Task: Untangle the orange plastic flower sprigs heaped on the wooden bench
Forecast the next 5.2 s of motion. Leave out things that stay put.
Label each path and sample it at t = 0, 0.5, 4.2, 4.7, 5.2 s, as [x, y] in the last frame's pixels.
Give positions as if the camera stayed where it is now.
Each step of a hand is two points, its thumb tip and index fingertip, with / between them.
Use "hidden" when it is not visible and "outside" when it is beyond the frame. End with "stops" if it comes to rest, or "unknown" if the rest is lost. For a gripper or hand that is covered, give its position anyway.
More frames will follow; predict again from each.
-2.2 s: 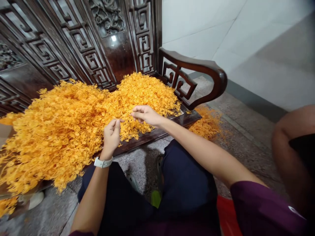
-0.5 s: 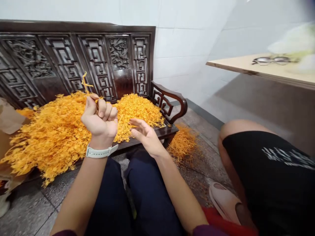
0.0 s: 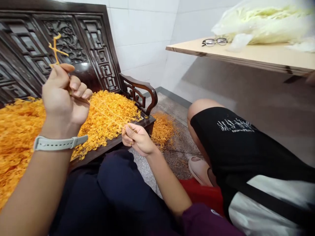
thin bare orange plastic stem: [81, 100] [180, 114] hidden hidden hidden
branching orange plastic flower sprig: hidden hidden [48, 122] [58, 147] [57, 158]
left hand: [63, 67]/[71, 71] [109, 116]/[109, 116] [57, 119]/[43, 120] unknown
right hand: [125, 129]/[123, 137] [170, 124]/[169, 128] [43, 122]/[59, 117] [63, 150]/[73, 149] [62, 170]/[73, 170]

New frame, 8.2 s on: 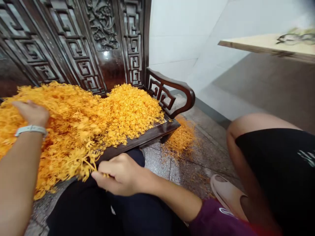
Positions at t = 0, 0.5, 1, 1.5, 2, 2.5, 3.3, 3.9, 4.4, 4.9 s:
branching orange plastic flower sprig: [85, 164] [144, 179] [166, 167] [167, 160] [177, 156] [141, 154] [132, 140] [139, 129] [145, 135] [147, 131]
right hand: [93, 180]/[110, 179] [166, 174]/[169, 186] [178, 163]/[172, 172] [191, 136]/[191, 147] [205, 125]/[205, 136] [232, 117]/[226, 127] [147, 114]/[138, 117] [143, 129]/[145, 129] [164, 124]/[164, 129] [160, 135]/[164, 128]

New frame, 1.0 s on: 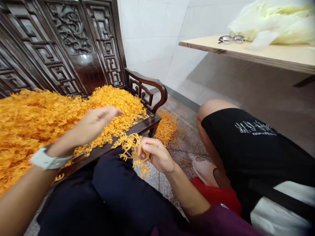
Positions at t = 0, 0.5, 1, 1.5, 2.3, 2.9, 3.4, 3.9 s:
branching orange plastic flower sprig: [134, 151] [142, 148] [150, 144] [118, 147] [112, 137] [115, 126] [121, 130] [124, 126]
left hand: [114, 113]/[121, 116] [142, 139]/[133, 144] [142, 140]/[133, 147] [115, 132]/[107, 141] [116, 125]/[114, 130] [113, 116]/[116, 116] [116, 119]/[115, 125] [111, 120]/[110, 122]
right hand: [141, 146]/[140, 155] [160, 125]/[162, 135] [170, 114]/[170, 124] [186, 105]/[185, 114] [117, 111]/[111, 114] [118, 125]/[122, 125] [135, 119]/[138, 122] [136, 129]/[139, 122]

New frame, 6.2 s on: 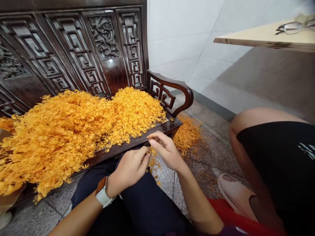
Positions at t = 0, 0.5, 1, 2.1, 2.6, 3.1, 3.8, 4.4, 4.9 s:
branching orange plastic flower sprig: [153, 161] [151, 163] [155, 172] [143, 165] hidden hidden [119, 141] [121, 135] [124, 142]
left hand: [148, 154]/[148, 159] [157, 171]/[153, 178] [158, 175]/[154, 182] [147, 159]/[143, 155] unknown
right hand: [149, 141]/[146, 140] [175, 129]/[171, 134] [139, 104]/[126, 113] [146, 163]/[146, 165] outside [134, 105]/[132, 109] [136, 115]/[135, 116] [122, 135]/[124, 133] [148, 110]/[151, 114]

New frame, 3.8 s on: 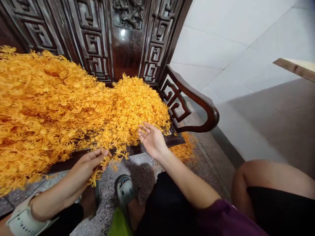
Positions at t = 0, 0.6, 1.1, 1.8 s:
branching orange plastic flower sprig: [108, 161] [115, 160] [117, 176] [115, 172]
left hand: [114, 154]/[110, 158] [121, 152]/[120, 148] [118, 176]/[116, 177] [111, 163]/[114, 160]
right hand: [142, 128]/[141, 128] [117, 161]/[119, 156] [175, 144]/[174, 147] [139, 139]/[134, 142]

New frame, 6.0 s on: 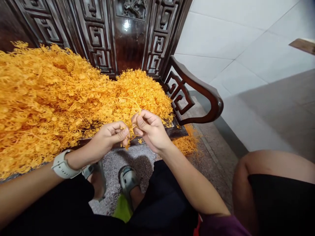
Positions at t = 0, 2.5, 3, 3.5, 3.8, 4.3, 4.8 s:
branching orange plastic flower sprig: [129, 121] [177, 113] [190, 96] [191, 119] [149, 149] [135, 143] [135, 150]
left hand: [131, 132]/[127, 140] [143, 161]/[142, 156] [144, 172]/[147, 173] [142, 116]/[142, 103] [150, 136]/[150, 123] [127, 119]/[132, 133] [122, 117]/[123, 130]
right hand: [138, 113]/[140, 121] [182, 104]/[177, 110] [191, 93]/[185, 101] [200, 102]/[189, 115] [182, 139]/[175, 143] [152, 129]/[144, 116] [139, 135]/[146, 134]

